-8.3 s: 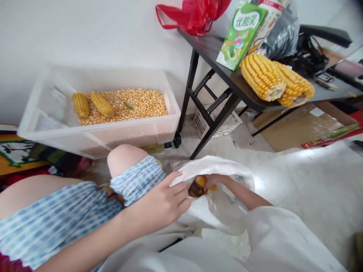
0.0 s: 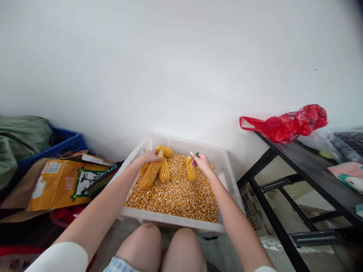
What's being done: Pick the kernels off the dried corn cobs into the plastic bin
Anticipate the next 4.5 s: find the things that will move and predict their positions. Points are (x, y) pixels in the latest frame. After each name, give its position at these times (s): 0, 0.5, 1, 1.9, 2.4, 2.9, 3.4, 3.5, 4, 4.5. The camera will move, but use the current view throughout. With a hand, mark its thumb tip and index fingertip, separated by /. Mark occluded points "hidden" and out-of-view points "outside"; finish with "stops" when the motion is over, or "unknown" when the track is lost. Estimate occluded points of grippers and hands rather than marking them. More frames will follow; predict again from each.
large dried yellow corn cob: (151, 174) (151, 174) (178, 157) (172, 158) (171, 158) (170, 157) (170, 158) (170, 158) (169, 158) (166, 161)
green-handled screwdriver: (196, 155) (197, 153) (200, 150) (202, 154) (188, 161) (187, 162) (185, 164) (185, 165) (182, 161) (179, 165)
left hand: (162, 160)/(159, 156) (165, 162)/(159, 159) (180, 137)/(184, 140) (169, 136)/(176, 137) (169, 135)/(174, 139) (169, 135)/(174, 139) (169, 135)/(174, 139) (169, 135)/(174, 140) (172, 138)/(174, 142) (173, 139)/(172, 145)
right hand: (192, 153)/(191, 158) (194, 150)/(192, 155) (205, 147)/(199, 151) (203, 149)/(197, 154) (186, 159)/(182, 162) (185, 160)/(181, 162) (182, 162)/(178, 164) (181, 163)/(177, 165) (180, 161)/(176, 162) (174, 165)/(172, 163)

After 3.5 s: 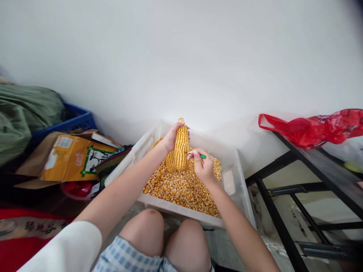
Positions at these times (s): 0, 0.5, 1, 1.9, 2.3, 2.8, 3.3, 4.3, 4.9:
large dried yellow corn cob: (181, 147) (180, 147) (176, 149) (176, 151) (177, 152) (181, 153) (181, 155) (175, 149) (179, 153)
green-handled screwdriver: (199, 156) (195, 152) (190, 155) hidden hidden hidden (191, 159) hidden hidden
left hand: (184, 123)/(188, 129) (186, 127)/(187, 132) (187, 128)/(184, 134) (187, 130)/(186, 135) (189, 132)/(189, 138) (196, 139)/(194, 145) (197, 143)/(195, 149) (184, 129)/(185, 134) (193, 137)/(192, 143)
right hand: (195, 154)/(190, 155) (193, 151)/(188, 151) (185, 155)/(182, 152) (186, 163)/(185, 163) (185, 167)/(184, 166) (186, 161)/(189, 165) (187, 161)/(189, 167) (185, 159)/(187, 162) (186, 161)/(187, 165)

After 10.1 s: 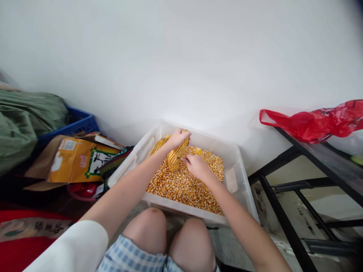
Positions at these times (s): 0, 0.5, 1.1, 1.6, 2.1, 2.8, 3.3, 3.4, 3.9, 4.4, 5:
green-handled screwdriver: hidden hidden hidden (185, 153) (188, 150) (184, 156) (181, 158) (181, 158) (180, 160) (182, 156) (186, 153)
left hand: (191, 134)/(190, 140) (197, 141)/(196, 146) (196, 142)/(195, 146) (184, 130)/(184, 135) (181, 128)/(182, 133) (179, 127)/(180, 132) (179, 127)/(180, 132) (179, 127)/(180, 132) (180, 127)/(181, 133) (187, 134)/(188, 141) (184, 129)/(184, 136)
right hand: (183, 160)/(184, 162) (185, 159)/(186, 163) (184, 160)/(186, 164) (185, 152)/(183, 154) (188, 150)/(185, 151) (183, 157)/(181, 156) (181, 160)/(179, 160) (181, 160)/(179, 160) (179, 162)/(178, 163) (182, 157)/(181, 158) (188, 153)/(186, 153)

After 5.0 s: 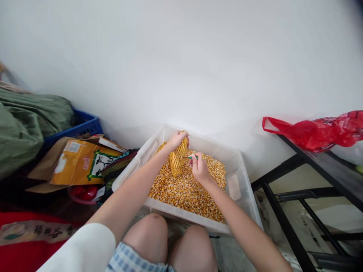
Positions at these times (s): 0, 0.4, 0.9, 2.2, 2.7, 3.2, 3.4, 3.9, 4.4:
left hand: (188, 135)/(189, 141) (184, 133)/(185, 138) (187, 134)/(187, 140) (189, 136)/(190, 143) (197, 141)/(196, 147) (192, 136)/(191, 143) (191, 136)/(191, 142) (189, 135)/(189, 142) (188, 134)/(189, 140)

